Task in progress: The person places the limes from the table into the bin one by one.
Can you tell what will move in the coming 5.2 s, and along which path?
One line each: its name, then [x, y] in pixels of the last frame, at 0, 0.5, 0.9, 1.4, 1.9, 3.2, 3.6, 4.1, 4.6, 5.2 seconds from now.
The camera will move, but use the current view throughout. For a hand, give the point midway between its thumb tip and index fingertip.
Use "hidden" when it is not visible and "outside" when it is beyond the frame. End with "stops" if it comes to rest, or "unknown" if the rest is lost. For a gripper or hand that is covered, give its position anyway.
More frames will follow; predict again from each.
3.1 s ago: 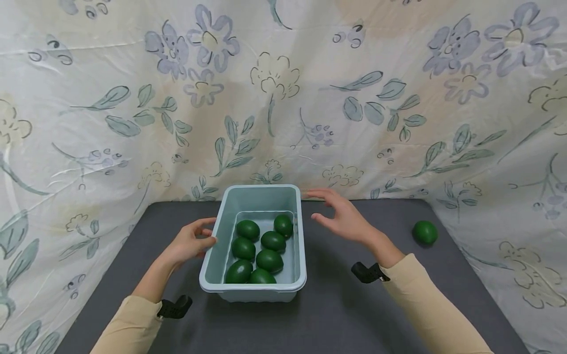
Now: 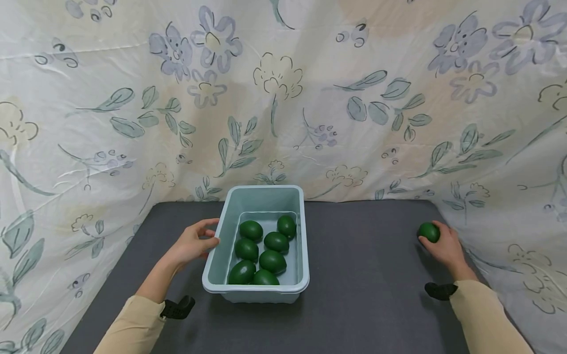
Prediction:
green lime: [429, 232] [426, 233] [419, 226] [402, 217] [382, 212] [325, 187] [308, 183] [291, 185] [276, 191] [268, 196]
right hand: [433, 230] [431, 231] [422, 223] [404, 215] [382, 210] [324, 186] [307, 182] [289, 184] [273, 190] [265, 193]

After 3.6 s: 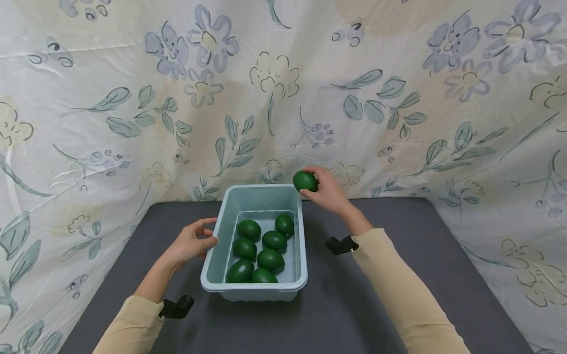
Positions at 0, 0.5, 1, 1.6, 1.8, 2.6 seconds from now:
green lime: [306, 182] [289, 184] [273, 190] [266, 195] [265, 220] [265, 220]
right hand: [304, 181] [286, 183] [271, 189] [263, 192] [264, 190] [280, 189]

